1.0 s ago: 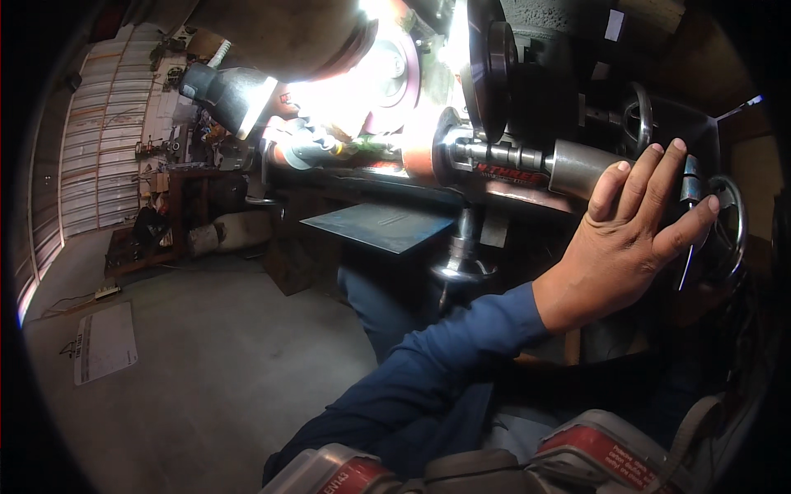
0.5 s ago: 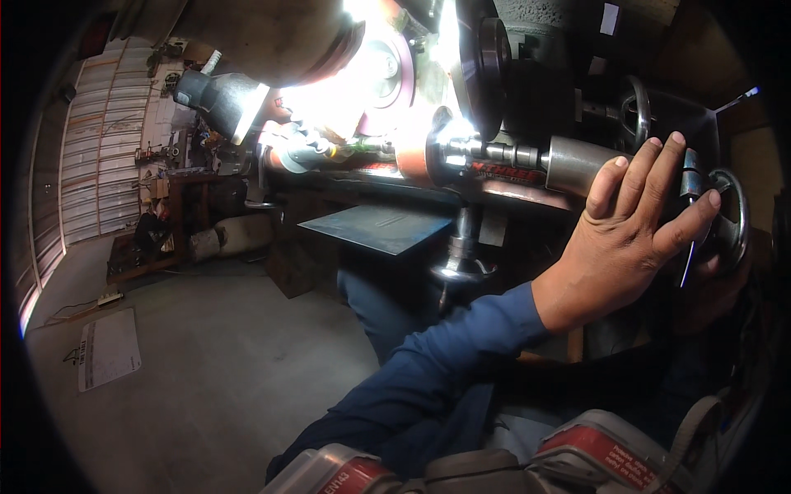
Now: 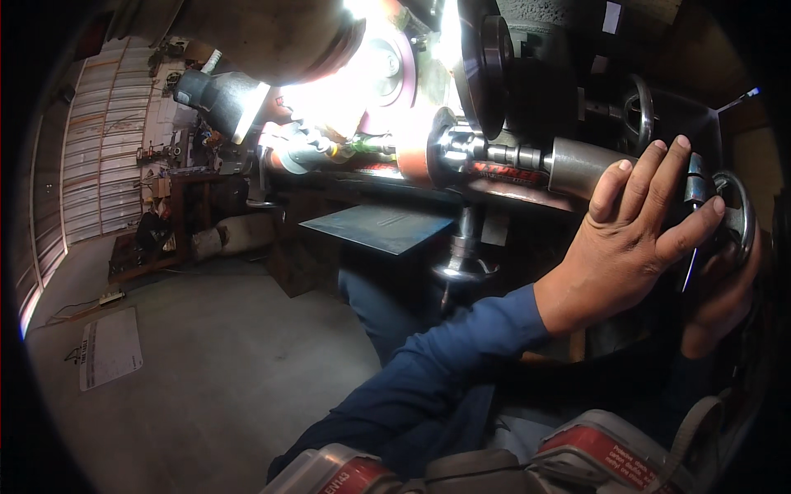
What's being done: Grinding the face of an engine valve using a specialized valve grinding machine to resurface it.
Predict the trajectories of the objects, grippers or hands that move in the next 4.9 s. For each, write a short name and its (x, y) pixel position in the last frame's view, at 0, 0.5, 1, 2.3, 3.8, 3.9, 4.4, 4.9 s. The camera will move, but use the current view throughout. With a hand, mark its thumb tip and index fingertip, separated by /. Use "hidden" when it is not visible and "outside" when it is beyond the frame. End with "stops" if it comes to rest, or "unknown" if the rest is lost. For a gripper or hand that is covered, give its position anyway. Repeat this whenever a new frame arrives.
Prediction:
chrome spoked tailstock handwheel: (732, 221) (733, 217) (725, 199) (727, 245) (719, 238) (719, 237) (726, 243) (726, 238)
steel camshaft with orange pulley: (431, 148) (431, 148) (431, 148) (431, 148) (420, 159) (423, 158) (439, 161) (447, 154)
left hand: (665, 235)/(707, 202) (666, 239)/(708, 207) (655, 254)/(700, 208) (292, 192)/(278, 165) (367, 222)/(346, 162) (369, 219)/(348, 161) (377, 216)/(350, 162) (382, 208)/(354, 164)
right hand: (732, 237)/(748, 213) (741, 201)/(743, 179) (723, 143)/(726, 159) (729, 269)/(751, 240) (691, 268)/(710, 249) (696, 269)/(714, 249) (713, 272)/(733, 257) (704, 265)/(725, 253)

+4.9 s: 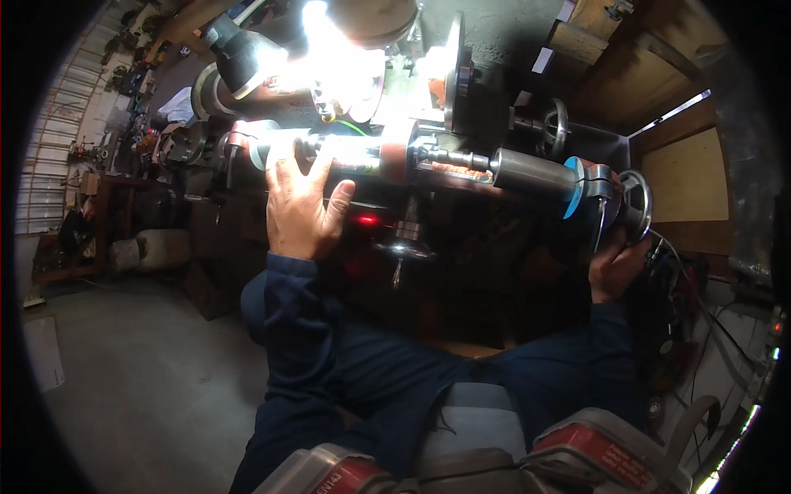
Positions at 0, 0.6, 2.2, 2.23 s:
left hand: (353, 182)/(328, 145) (433, 206)/(409, 152) (268, 127)/(258, 111) (263, 123)/(256, 109)
right hand: (618, 229)/(634, 220) (623, 226)/(632, 219) (605, 227)/(633, 230) (602, 226)/(631, 225)

